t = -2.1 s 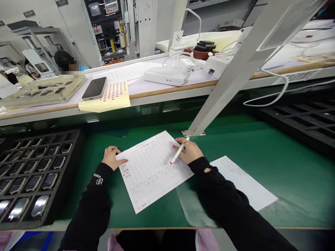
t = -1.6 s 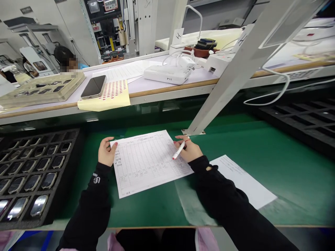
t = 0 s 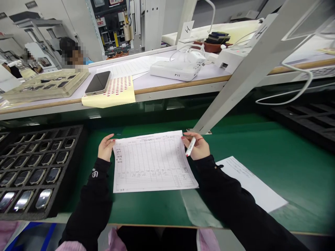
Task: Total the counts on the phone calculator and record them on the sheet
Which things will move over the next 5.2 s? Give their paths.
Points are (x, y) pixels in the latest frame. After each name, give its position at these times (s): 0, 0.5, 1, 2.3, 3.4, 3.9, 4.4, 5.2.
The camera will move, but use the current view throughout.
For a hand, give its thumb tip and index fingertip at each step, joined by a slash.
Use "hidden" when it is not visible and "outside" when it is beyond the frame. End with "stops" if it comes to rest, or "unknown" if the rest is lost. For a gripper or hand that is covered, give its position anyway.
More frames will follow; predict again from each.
handwritten note paper: (252, 183) (252, 183) (252, 183) (207, 162) (141, 146) (142, 147) (145, 149) (148, 144)
white pen with red tip: (191, 146) (196, 144) (234, 170) (219, 148) (159, 149) (159, 148) (154, 146) (163, 143)
left hand: (116, 140)/(114, 135) (115, 142)/(114, 137) (113, 140)/(113, 136) (140, 148)/(139, 143) unknown
right hand: (182, 137)/(184, 135) (187, 136)/(190, 133) (235, 154)/(238, 149) (207, 124)/(198, 138) (158, 137)/(156, 129) (160, 134)/(157, 125) (157, 139)/(157, 129) (162, 137)/(161, 134)

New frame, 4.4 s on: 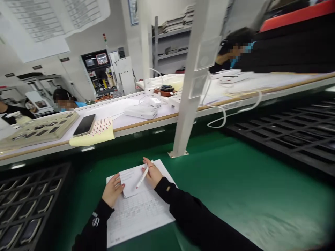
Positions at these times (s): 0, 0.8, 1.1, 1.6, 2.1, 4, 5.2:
printed tally sheet: (139, 208) (139, 208) (139, 208) (139, 208) (139, 208) (140, 198) (148, 211)
handwritten note paper: (133, 181) (135, 174) (144, 161) (124, 151) (102, 119) (105, 125) (105, 125)
white pen with red tip: (143, 176) (150, 171) (159, 166) (146, 152) (113, 118) (112, 126) (112, 126)
left hand: (125, 183)/(121, 173) (113, 176)/(114, 172) (108, 177)/(109, 174) (110, 178)/(112, 175) (109, 178)/(111, 175) (114, 188)/(110, 182) (113, 186)/(112, 184)
right hand: (143, 168)/(142, 158) (146, 165)/(146, 163) (153, 160)/(156, 159) (134, 143)/(138, 140) (111, 116)/(112, 111) unknown

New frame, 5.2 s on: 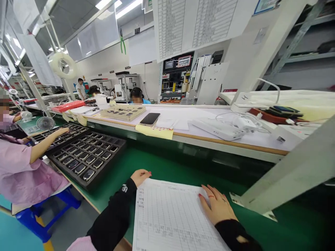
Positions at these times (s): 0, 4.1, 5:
left hand: (150, 173)/(149, 171) (178, 197)/(180, 200) (152, 174)/(152, 166)
right hand: (201, 195)/(202, 186) outside (138, 200)/(143, 189)

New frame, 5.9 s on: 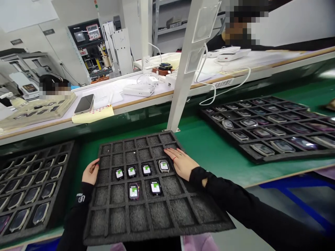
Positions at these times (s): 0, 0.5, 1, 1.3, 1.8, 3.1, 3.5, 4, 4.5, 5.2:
black foam tray with six smartwatches: (147, 185) (136, 192) (140, 177) (142, 177) (143, 177) stops
left hand: (99, 165)/(99, 160) (81, 187)/(83, 180) (89, 174)/(91, 167) (90, 176)/(92, 168) (100, 144)/(103, 140) (113, 150)/(114, 147) stops
right hand: (175, 161)/(164, 151) (163, 164)/(151, 156) (164, 152)/(154, 146) (166, 153)/(157, 144) (164, 153)/(157, 145) (161, 168)/(151, 167) (160, 182)/(148, 181) (151, 173)/(142, 174) (138, 190)/(127, 189) (146, 166)/(138, 166)

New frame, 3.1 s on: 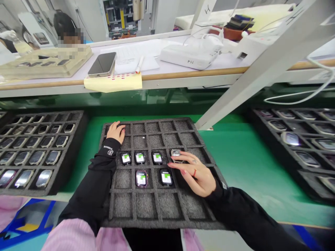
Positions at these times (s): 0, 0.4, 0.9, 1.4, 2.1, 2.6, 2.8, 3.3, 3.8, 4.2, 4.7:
right hand: (183, 170)/(170, 165) (179, 185)/(165, 181) (171, 172)/(159, 170) (149, 186)/(136, 182) (164, 162)/(154, 159) (164, 160)/(155, 157) (154, 163)/(143, 156) (147, 162)/(135, 158) (143, 162)/(133, 161) (144, 161)/(133, 158) (130, 165)/(120, 161)

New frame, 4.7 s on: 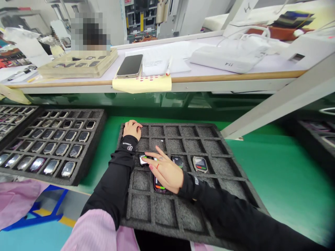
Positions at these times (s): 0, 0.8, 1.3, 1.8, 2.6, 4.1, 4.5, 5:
right hand: (151, 166)/(140, 161) (155, 167)/(143, 162) (154, 165)/(143, 160) (165, 163)/(154, 164) (180, 148)/(166, 151) (219, 198)/(198, 190) (218, 196)/(198, 189) (181, 204)/(164, 189)

